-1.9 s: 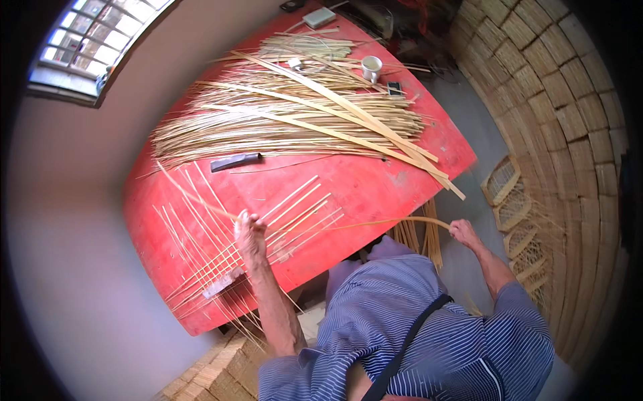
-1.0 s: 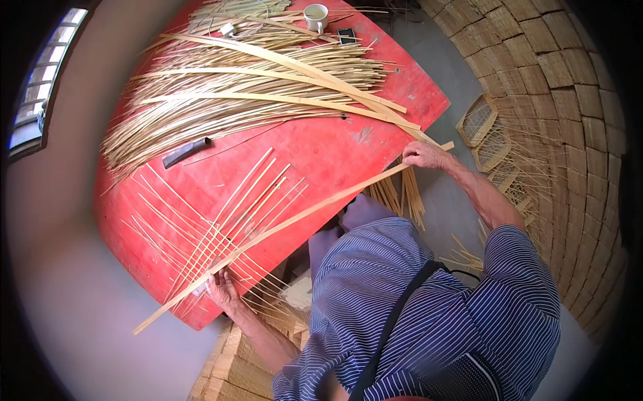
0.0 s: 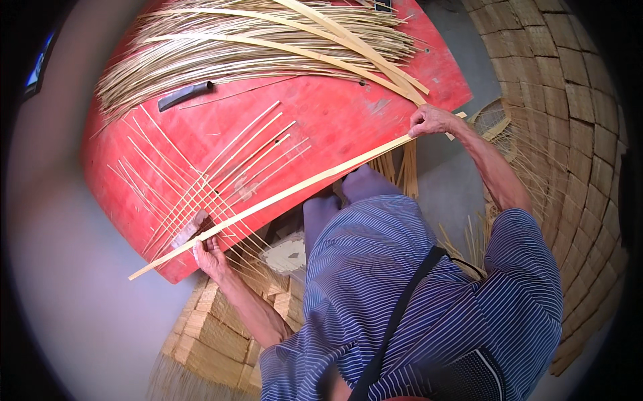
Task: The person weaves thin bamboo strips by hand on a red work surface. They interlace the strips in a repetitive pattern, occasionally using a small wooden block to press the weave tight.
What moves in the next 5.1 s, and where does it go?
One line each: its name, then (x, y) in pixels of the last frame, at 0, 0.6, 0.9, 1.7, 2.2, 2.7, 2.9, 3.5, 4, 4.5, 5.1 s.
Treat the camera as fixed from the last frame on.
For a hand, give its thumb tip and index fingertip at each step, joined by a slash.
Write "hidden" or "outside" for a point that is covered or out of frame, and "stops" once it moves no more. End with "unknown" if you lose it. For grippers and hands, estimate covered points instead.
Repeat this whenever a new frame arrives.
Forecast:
long wide bamboo strip: (299, 186) (289, 203) (272, 218) (282, 178) (294, 185) (318, 184) (314, 186) (296, 197) (290, 202) (277, 210) (280, 208)
left hand: (196, 240)/(195, 238) (205, 251)/(203, 249) (208, 258)/(206, 257) (240, 217)/(243, 213) (294, 187)/(296, 181) (270, 228)/(267, 227) (269, 231)/(270, 229) (252, 240)/(252, 240) (245, 244)/(247, 242) (229, 254)/(229, 253) (233, 249)/(233, 252)
right hand: (412, 135)/(418, 134) (418, 138)/(421, 135) (414, 135)/(420, 133) (428, 72)/(431, 65) (258, 215)/(264, 210) (296, 199)/(304, 200) (295, 201)/(303, 202) (282, 211)/(289, 211) (272, 217)/(278, 219) (271, 218)/(276, 217) (276, 213)/(280, 216)

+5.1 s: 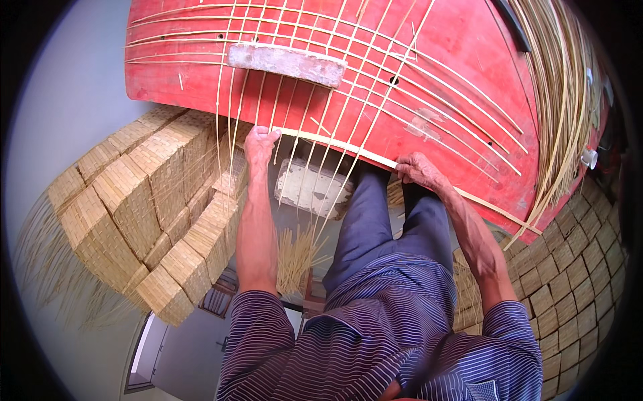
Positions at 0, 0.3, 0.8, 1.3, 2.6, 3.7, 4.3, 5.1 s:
long wide bamboo strip: (412, 171) (408, 172) (398, 169) (387, 166) (390, 137) (383, 118) (384, 115) (388, 109)
left hand: (277, 130)/(266, 130) (270, 128)/(269, 130) (243, 118)/(231, 118) (232, 115)/(234, 116) (232, 84)/(231, 82) (233, 75)/(231, 73) (259, 87)/(263, 73) (295, 96)/(285, 91)
right hand: (399, 167)/(399, 174) (391, 165)/(393, 173) (400, 170)/(399, 174) (389, 166)/(389, 172) (395, 143)/(400, 144) (361, 110)/(361, 103) (363, 107)/(362, 100) (311, 88)/(321, 86)

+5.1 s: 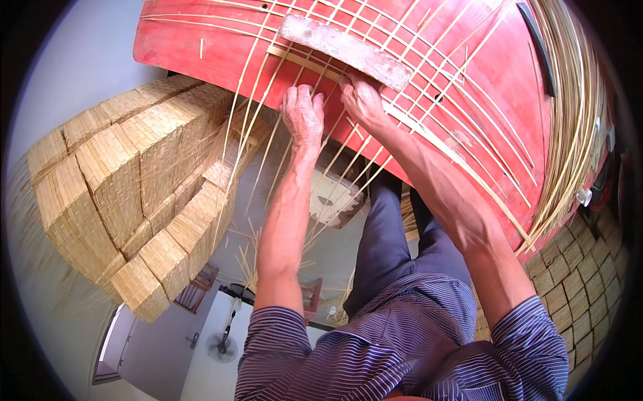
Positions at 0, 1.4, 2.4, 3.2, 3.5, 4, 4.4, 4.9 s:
long wide bamboo strip: (414, 124) (408, 126) (412, 128) (427, 140) (419, 136) (423, 138) stops
left hand: (320, 96)/(311, 88) (327, 106)/(318, 95) (335, 109)/(329, 100) (347, 116)/(334, 103) (349, 113)/(334, 100) (374, 126)/(369, 117) (386, 140)/(381, 127) (396, 145)/(394, 137)
right hand: (337, 90)/(346, 90) (355, 88)/(358, 90) (389, 116)/(389, 118) (389, 122)/(392, 131) (384, 111)/(388, 118) (410, 122)/(408, 130) (405, 112)/(403, 121) (422, 124)/(423, 131)

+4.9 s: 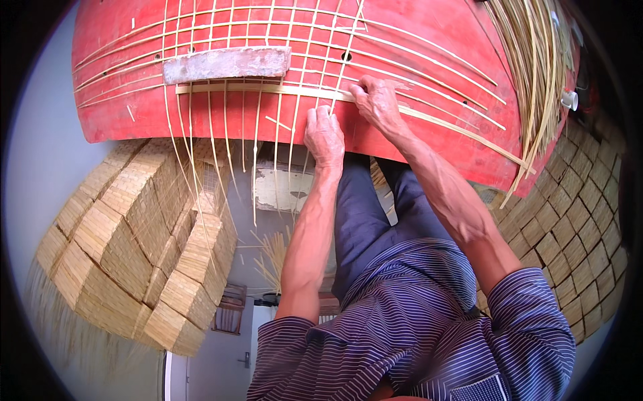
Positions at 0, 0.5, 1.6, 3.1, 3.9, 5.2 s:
long wide bamboo strip: (364, 99) (366, 99) (362, 99) (374, 109) (369, 111) (427, 126)
left hand: (335, 116)/(330, 110) (336, 115)/(330, 109) (307, 106)/(297, 97) (331, 93)/(322, 94) (335, 95)/(323, 93) (395, 115)/(388, 113)
right hand: (354, 86)/(360, 91) (338, 77)/(350, 83) (302, 74)/(312, 77) (360, 109)/(367, 120) (360, 107)/(360, 114) (449, 138)/(452, 143)

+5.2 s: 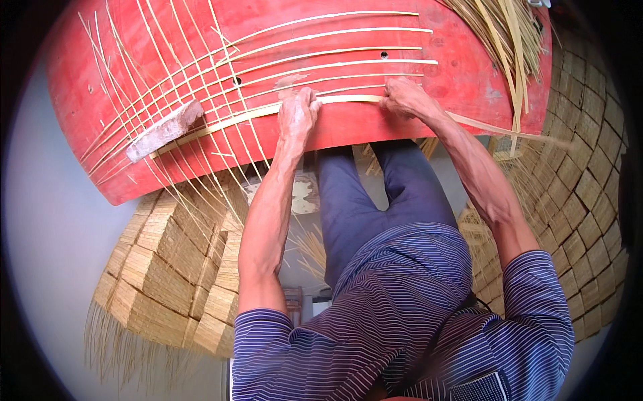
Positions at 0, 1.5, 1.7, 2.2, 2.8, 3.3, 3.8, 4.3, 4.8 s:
long wide bamboo strip: (357, 98) (353, 102) (361, 101) (380, 106) (405, 106) (406, 95) stops
left hand: (318, 103)/(309, 104) (316, 99)/(306, 103) (314, 100)/(304, 106) (306, 100)/(299, 106) stops
right hand: (388, 100)/(398, 104) (332, 106)/(341, 109) (418, 86)/(417, 77) (470, 147)/(473, 144) (492, 130)/(492, 129) (474, 103)/(476, 108) (473, 101)/(475, 106) (474, 99)/(474, 101) (473, 100)/(472, 100)

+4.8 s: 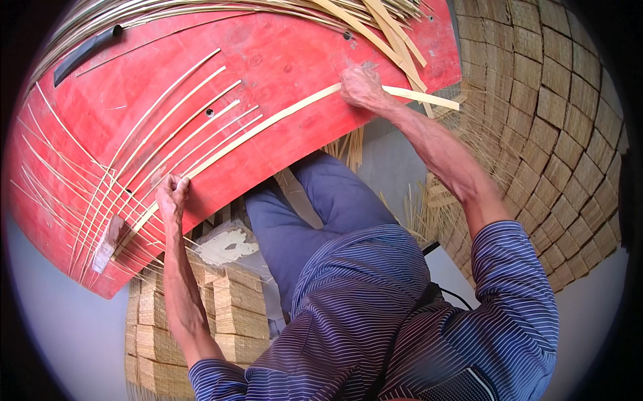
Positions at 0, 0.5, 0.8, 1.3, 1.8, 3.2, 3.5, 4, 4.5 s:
long wide bamboo strip: (265, 123) (264, 123) (268, 125) (274, 119) (275, 119) (276, 115) (271, 121) (261, 127) (261, 123)
bunch of wide bamboo strips: (367, 20) (367, 20) (367, 20) (367, 20) (367, 20) (367, 20) (367, 20) outside outside
right hand: (346, 87)/(347, 85) (334, 83)/(336, 82) (372, 83)/(377, 81) (407, 75)/(406, 72) (398, 64)/(406, 66) (400, 65)/(400, 67) (397, 46)/(402, 43) (371, 24)/(370, 22) (373, 23)/(377, 24)

